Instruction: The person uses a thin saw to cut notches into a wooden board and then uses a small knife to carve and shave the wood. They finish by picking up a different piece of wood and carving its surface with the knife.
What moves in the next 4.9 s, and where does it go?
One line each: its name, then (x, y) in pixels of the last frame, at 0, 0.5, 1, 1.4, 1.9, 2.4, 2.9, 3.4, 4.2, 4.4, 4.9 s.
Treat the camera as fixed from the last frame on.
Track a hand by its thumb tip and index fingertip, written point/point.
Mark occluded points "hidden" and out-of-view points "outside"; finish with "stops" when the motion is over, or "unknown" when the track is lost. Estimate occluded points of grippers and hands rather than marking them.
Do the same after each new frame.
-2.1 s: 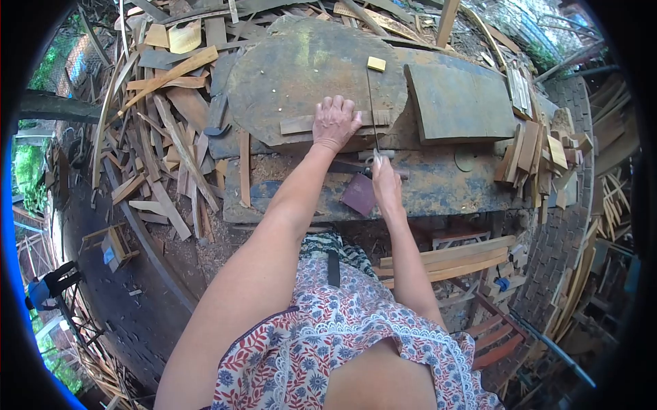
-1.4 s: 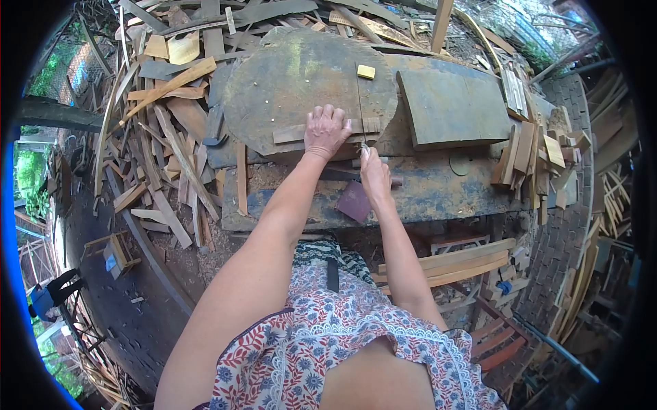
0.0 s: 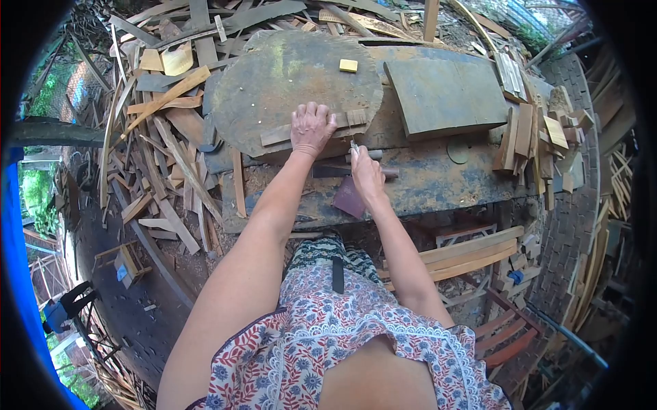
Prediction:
thin hand saw: (349, 129) (349, 128) (350, 129) (350, 128) (350, 128) (350, 127) (350, 128) (351, 129) (350, 129) (353, 140) (353, 142)

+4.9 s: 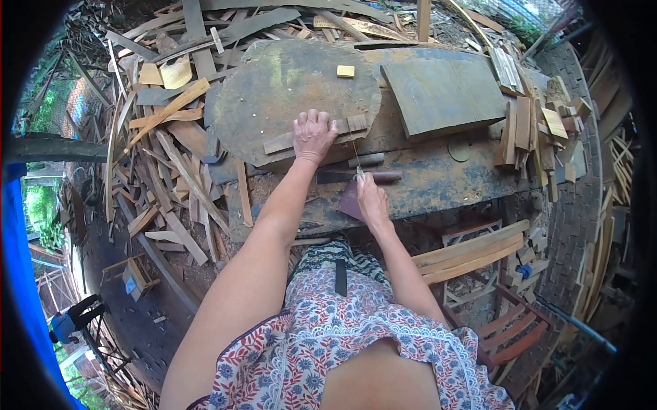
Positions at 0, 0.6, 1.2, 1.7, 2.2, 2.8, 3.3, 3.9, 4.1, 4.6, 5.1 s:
thin hand saw: (354, 147) (354, 140) (351, 134) (351, 133) (351, 134) (350, 132) (348, 122) (352, 134) (349, 130) (352, 137) (355, 152)
right hand: (359, 175)/(364, 178) (359, 166)/(364, 170) (357, 161)/(363, 163) (356, 159)/(362, 163) (355, 160)/(362, 164) (352, 158)/(358, 162) (350, 154)/(355, 158) (355, 165)/(361, 169) (354, 161)/(359, 164) (356, 172)/(362, 175) (359, 185)/(365, 186)

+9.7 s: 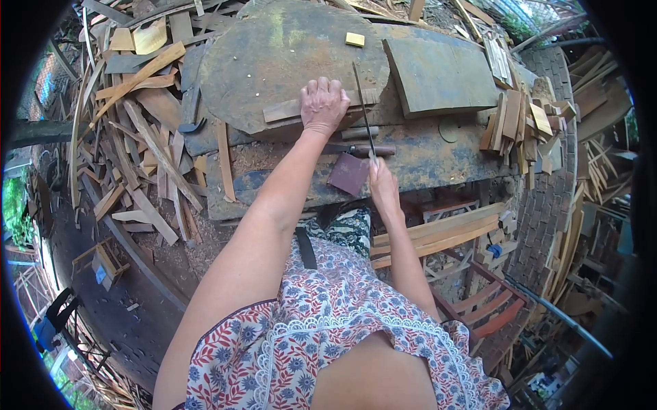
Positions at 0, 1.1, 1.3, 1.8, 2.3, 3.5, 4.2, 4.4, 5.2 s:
thin hand saw: (366, 123) (362, 100) (361, 91) (361, 101) (369, 99) (364, 111) (369, 148) (366, 118) (368, 149)
right hand: (372, 160)/(373, 161) (364, 123)/(367, 127) (363, 124)/(366, 128) (363, 121)/(367, 124) (374, 134)/(372, 136) (370, 151)/(372, 151) (373, 175)/(375, 175) (373, 162)/(375, 162) (374, 181)/(375, 180)

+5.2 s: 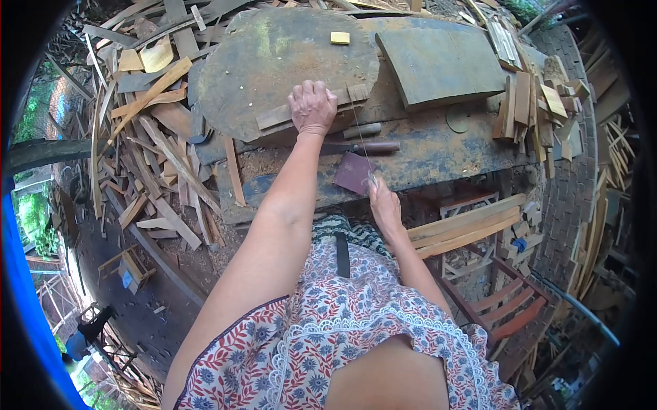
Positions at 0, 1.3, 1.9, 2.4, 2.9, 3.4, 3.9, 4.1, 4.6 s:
thin hand saw: (363, 147) (363, 148) (358, 122) (362, 136) (363, 148) (362, 146) (362, 132) (362, 134) (366, 156)
right hand: (370, 179)/(373, 177) (369, 183)/(371, 183) (369, 164)/(372, 165) (370, 177)/(373, 177) (367, 178)/(371, 179) (368, 179)/(372, 179) (371, 169)/(373, 170) (371, 174)/(374, 174) (372, 184)/(375, 184)

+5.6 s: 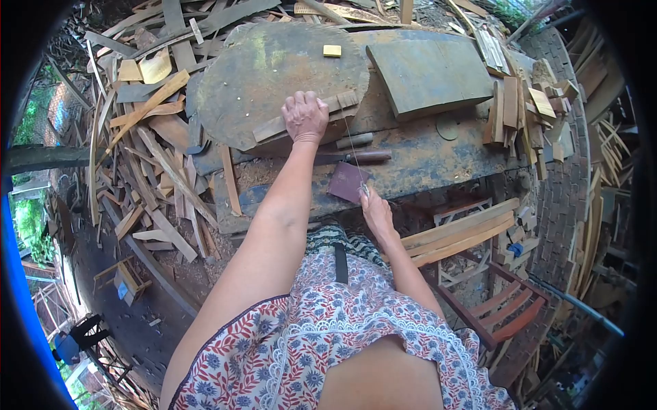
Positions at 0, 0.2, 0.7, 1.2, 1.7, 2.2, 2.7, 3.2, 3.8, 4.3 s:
thin hand saw: (355, 156) (357, 153) (354, 145) (351, 131) (351, 138) (357, 155) (353, 139) (352, 131) (355, 146) (353, 141)
right hand: (363, 192)/(367, 193) (367, 188)/(370, 189) (364, 178)/(367, 177) (361, 164)/(364, 163) (361, 171)/(365, 173) (366, 189)/(369, 188) (363, 175)/(366, 177) (361, 161)/(364, 161) (367, 182)/(371, 182) (364, 178)/(370, 180)

